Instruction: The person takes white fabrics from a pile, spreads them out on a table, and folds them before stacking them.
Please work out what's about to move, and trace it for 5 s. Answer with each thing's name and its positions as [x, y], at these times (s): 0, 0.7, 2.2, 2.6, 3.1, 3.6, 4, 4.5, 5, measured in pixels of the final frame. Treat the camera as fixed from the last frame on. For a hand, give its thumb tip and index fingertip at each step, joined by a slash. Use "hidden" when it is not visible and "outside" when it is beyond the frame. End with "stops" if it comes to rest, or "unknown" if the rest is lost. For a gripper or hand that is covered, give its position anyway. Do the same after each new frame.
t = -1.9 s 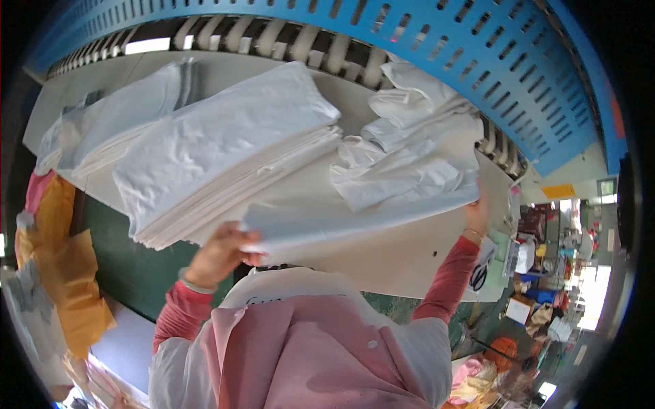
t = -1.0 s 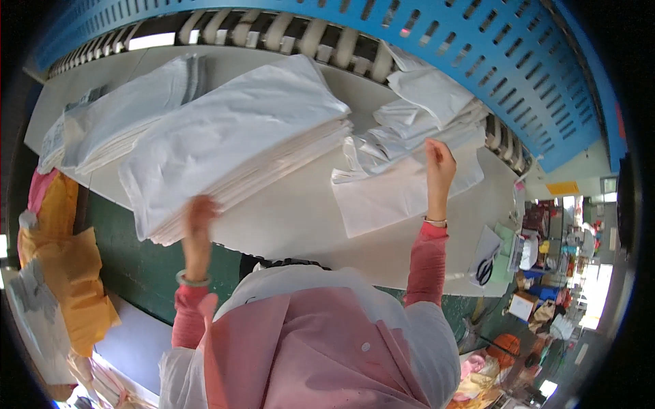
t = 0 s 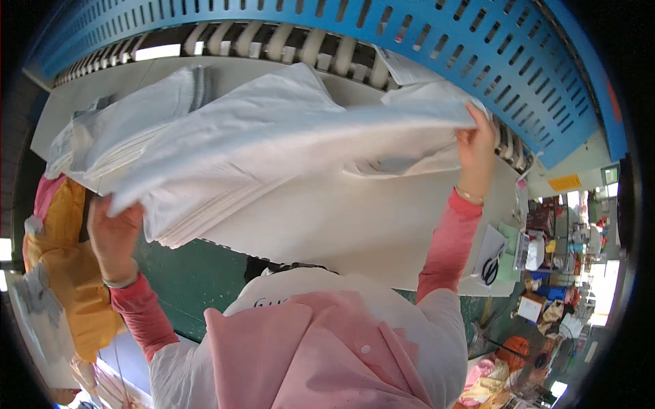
white fabric piece: [297, 138] [237, 141] [237, 141] [237, 141] hidden hidden hidden hidden hidden
white fabric piece: [404, 167] [404, 167] [347, 228] [217, 105] [240, 141] [240, 141] [240, 141] [240, 141] hidden
white fabric piece: hidden hidden [396, 181] [396, 181] [396, 181] [408, 187] [371, 221] [214, 109] [233, 139]
white fabric piece: hidden hidden [380, 158] [380, 158] [380, 158] [380, 158] [380, 158] [380, 158] [417, 179]
left hand: [109, 194]/[116, 185] [174, 221]/[175, 207] [251, 248]/[258, 237] [61, 217]/[58, 197] [148, 234]/[144, 236] [359, 207]/[359, 205] [260, 252]/[269, 248] [104, 225]/[103, 217] [290, 199]/[294, 184]
right hand: [470, 112]/[468, 105] [439, 146]/[443, 143] [455, 247]/[457, 240] [435, 66]/[428, 54] [395, 131]/[388, 122] [453, 194]/[452, 188] [471, 202]/[471, 200] [350, 76]/[347, 74] [462, 171]/[464, 167]

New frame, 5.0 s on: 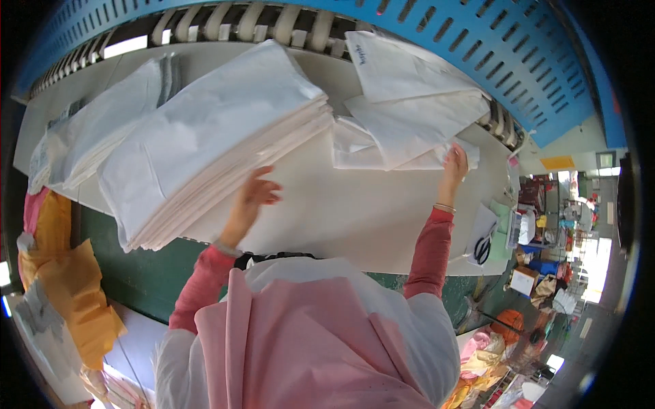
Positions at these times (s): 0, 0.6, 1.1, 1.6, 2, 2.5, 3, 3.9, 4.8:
white fabric piece: [404, 158] [370, 190] [258, 111] [205, 130] [207, 126] [207, 126] [207, 126] hidden hidden
white fabric piece: [414, 123] [414, 123] [414, 123] [414, 123] [407, 152] [401, 193] [245, 150] [201, 121] [201, 121]
white fabric piece with blue logo: [407, 72] [407, 72] [407, 72] [407, 72] [407, 72] [407, 72] [407, 72] [403, 152] [318, 176]
left hand: [269, 188]/[273, 172] [308, 226]/[310, 230] [72, 204]/[78, 184] [122, 231]/[116, 235] [314, 209]/[319, 205] [335, 204]/[329, 204] [59, 215]/[68, 206] [303, 215]/[310, 205] [166, 205]/[164, 169]
right hand: [452, 150]/[454, 145] [463, 186]/[462, 185] [469, 73]/[469, 76] [335, 102]/[346, 107] [370, 199]/[381, 188] [455, 247]/[458, 248] [466, 97]/[462, 84] [369, 191]/[380, 182] [491, 125]/[488, 128]

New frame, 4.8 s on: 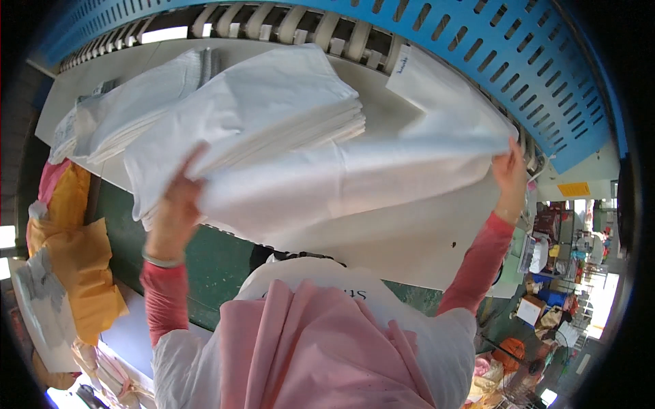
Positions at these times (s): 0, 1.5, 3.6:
stack of folded white fabrics: [261, 138] [261, 138] [230, 137]
white fabric piece with blue logo: [348, 176] [232, 117] hidden
white fabric piece with blue logo: [450, 97] [439, 148] [209, 122]
left hand: [195, 188]/[196, 154] [341, 185]/[356, 190] [175, 245]/[171, 236]
right hand: [510, 142]/[508, 145] [435, 194]/[431, 184] [335, 82]/[329, 85]

